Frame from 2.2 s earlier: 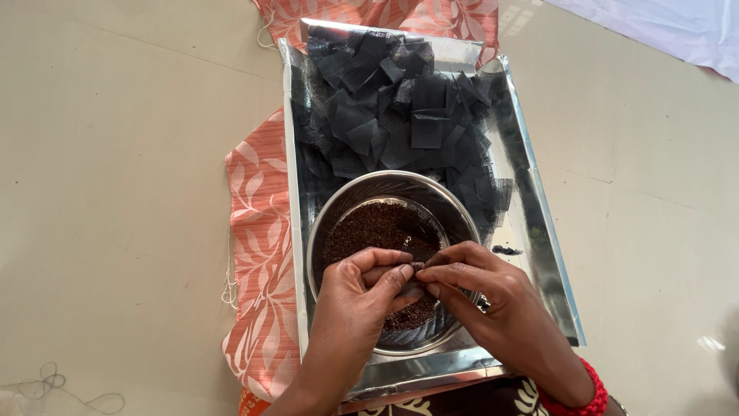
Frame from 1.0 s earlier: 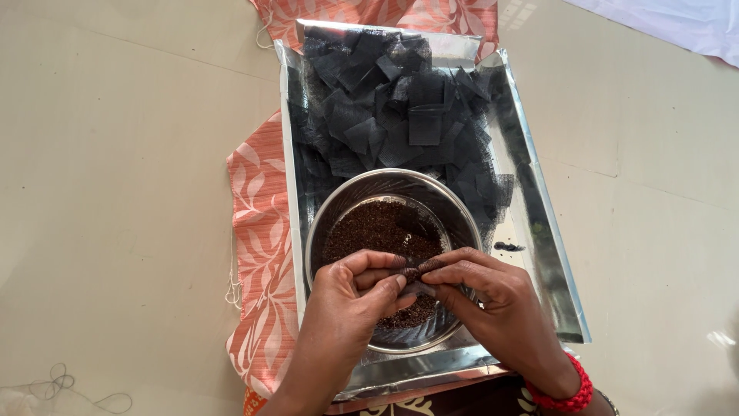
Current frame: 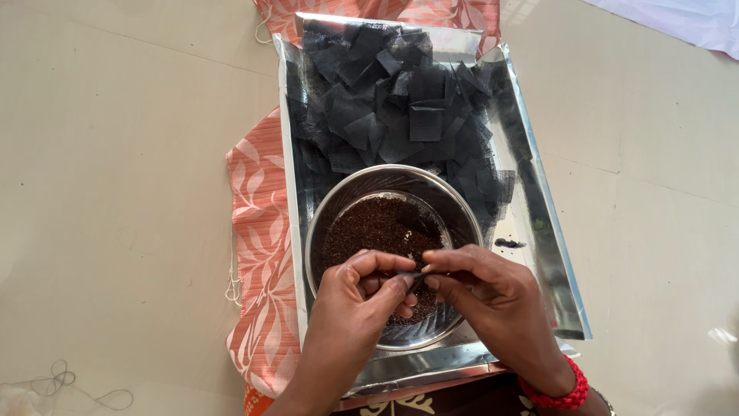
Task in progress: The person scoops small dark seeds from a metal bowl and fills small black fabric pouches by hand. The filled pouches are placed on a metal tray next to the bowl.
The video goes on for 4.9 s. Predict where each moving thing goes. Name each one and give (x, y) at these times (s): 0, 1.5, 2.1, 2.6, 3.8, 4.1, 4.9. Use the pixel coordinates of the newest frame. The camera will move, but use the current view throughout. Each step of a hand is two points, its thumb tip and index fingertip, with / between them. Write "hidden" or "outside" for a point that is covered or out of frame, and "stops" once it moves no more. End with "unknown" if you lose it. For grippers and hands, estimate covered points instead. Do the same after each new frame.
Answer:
black fabric square pouch: (415, 278) (431, 274) (440, 282) (438, 286) (435, 297) (451, 303) (448, 299)
left hand: (408, 275)/(416, 268) (430, 284)/(420, 259) (428, 279)/(435, 264) (428, 280)/(434, 274) (429, 299)/(434, 293) (441, 314)/(446, 300) (440, 312)/(438, 300)
right hand: (436, 286)/(429, 261) (442, 286)/(427, 266) (451, 285)/(439, 274) (449, 289)/(436, 277) (470, 313)/(430, 266) (456, 303)/(473, 327) (453, 298)/(478, 323)

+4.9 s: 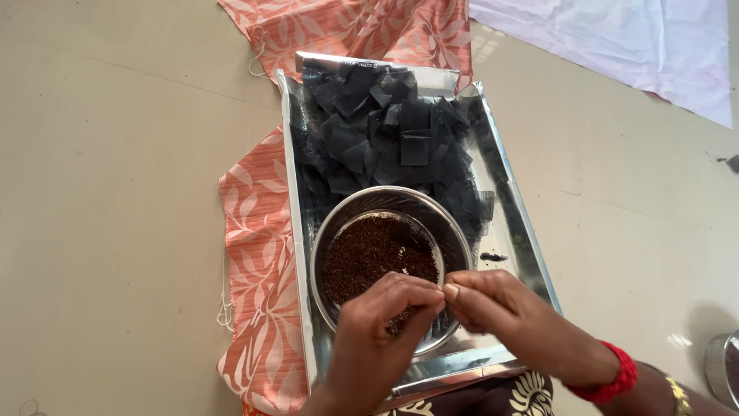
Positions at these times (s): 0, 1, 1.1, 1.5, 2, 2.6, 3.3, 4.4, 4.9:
black fabric square pouch: (445, 299) (439, 298) (438, 297) (434, 310) (426, 317) (441, 322) (484, 293) hidden hidden
left hand: (440, 309)/(438, 298) (440, 308)/(427, 294) (429, 302)/(415, 287) (428, 311)/(420, 300) (428, 326)/(419, 313) (437, 333)/(434, 320) (438, 341)/(431, 326) (366, 276)/(379, 273) (359, 276)/(375, 271)
right hand: (448, 298)/(472, 322) (447, 294)/(446, 326) (453, 287)/(444, 302) (443, 333)/(447, 314) (443, 309)/(456, 342) (451, 318)/(457, 346) (486, 264)/(485, 246) (433, 301)/(421, 277) (423, 317)/(406, 302)

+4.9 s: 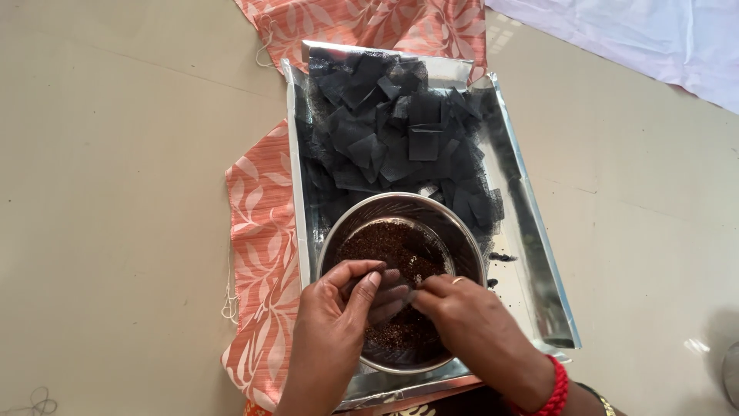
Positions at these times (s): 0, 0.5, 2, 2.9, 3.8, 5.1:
black fabric square pouch: (393, 289) (426, 304) (431, 303) (423, 302) (437, 285) (444, 298)
left hand: (372, 272)/(388, 268) (421, 281)/(438, 279) (412, 289)/(433, 278) (412, 294)/(433, 287) (424, 297)/(426, 287) (431, 297)/(436, 286)
right hand: (435, 315)/(417, 299) (450, 302)/(435, 289) (477, 302)/(466, 289) (450, 311)/(438, 295) (453, 301)/(450, 287) (456, 300)/(447, 289)

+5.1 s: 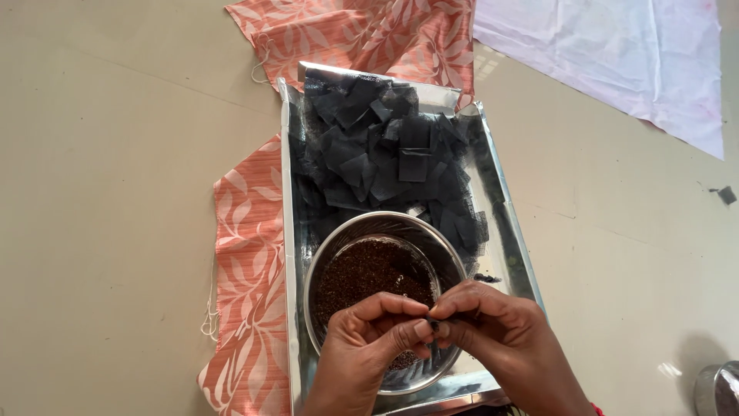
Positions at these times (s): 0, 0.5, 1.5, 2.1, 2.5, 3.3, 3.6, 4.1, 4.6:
black fabric square pouch: (433, 325) (432, 322) (432, 333) (426, 338) (445, 336) (449, 339) (441, 331) (447, 346) (426, 340)
left hand: (420, 324)/(424, 312) (423, 323)/(423, 316) (425, 337)/(424, 327) (422, 332)/(416, 315) (436, 348)/(429, 330) (445, 353)/(436, 337) (427, 337)/(414, 321) (444, 363)/(432, 348) (420, 338)/(407, 317)
right hand: (444, 327)/(436, 316) (444, 333)/(431, 320) (447, 353)/(437, 347) (442, 364)/(417, 312) (454, 341)/(461, 349) (454, 339)/(471, 364) (454, 335)/(442, 316) (455, 343)/(468, 378) (447, 358)/(425, 321)

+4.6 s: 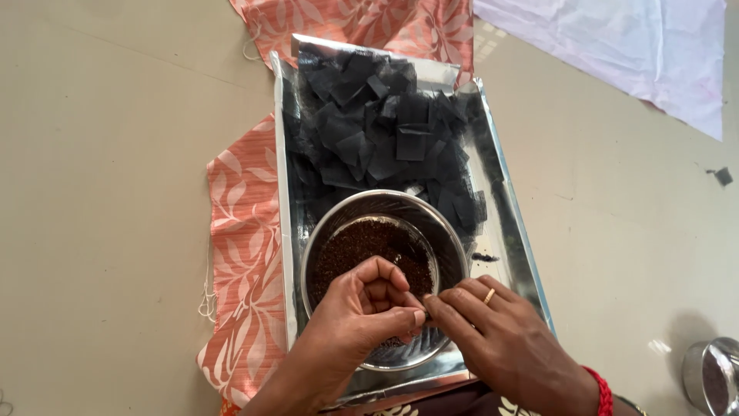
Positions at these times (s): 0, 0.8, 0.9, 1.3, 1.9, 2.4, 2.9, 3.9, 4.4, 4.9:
black fabric square pouch: (425, 314) (477, 298) hidden hidden hidden hidden hidden hidden hidden hidden
black fabric square pouch: hidden hidden hidden (394, 218) (402, 272) (388, 275) (409, 289) (406, 290) (409, 289) (411, 294)
left hand: (420, 310)/(406, 291) (416, 291)/(416, 275) (399, 283)/(402, 267) (383, 282)/(384, 262) (394, 271)/(403, 265) (370, 261)/(383, 252) (401, 270)/(415, 269) (402, 280)/(420, 273) (393, 276)/(412, 267) (402, 282)/(421, 274)
right hand: (446, 332)/(425, 295) (492, 295)/(488, 278) (479, 274)/(467, 247) (414, 238)/(400, 217) (425, 265)/(415, 249) (412, 317)/(385, 300) (429, 289)/(417, 276) (437, 290)/(419, 275) (454, 288)/(444, 271) (442, 297)/(425, 279)

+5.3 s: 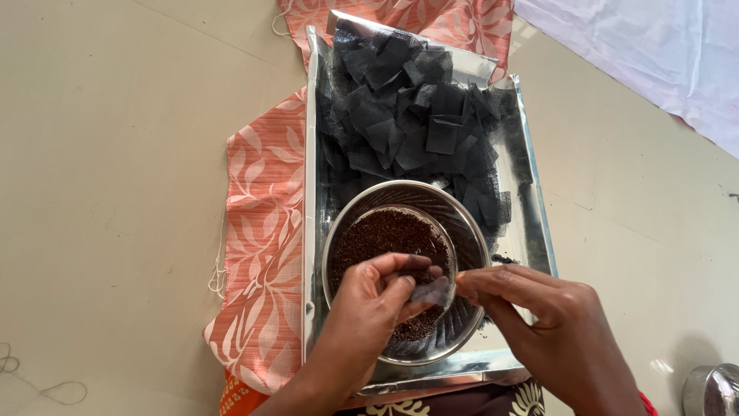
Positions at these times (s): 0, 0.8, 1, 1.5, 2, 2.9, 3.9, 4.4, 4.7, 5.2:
black fabric square pouch: (428, 288) (419, 281) (420, 281) (433, 275) (439, 269) (438, 254) (443, 275) (445, 280) (448, 279) (433, 286)
left hand: (414, 275)/(432, 266) (409, 278)/(427, 273) (413, 276)/(429, 275) (425, 293)/(432, 266) (440, 291)/(431, 243) (426, 276)/(422, 246) (434, 286)/(435, 271) (442, 296)/(449, 275) (445, 294)/(446, 277) (429, 292)/(431, 284)
right hand: (474, 300)/(461, 278) (442, 294)/(434, 277) (443, 292)/(437, 278) (458, 283)/(454, 273) (458, 281)/(453, 272) (450, 272)/(451, 261) (448, 288)/(441, 254) (455, 280)/(446, 274) (455, 280)/(449, 272) (453, 311)/(432, 258)

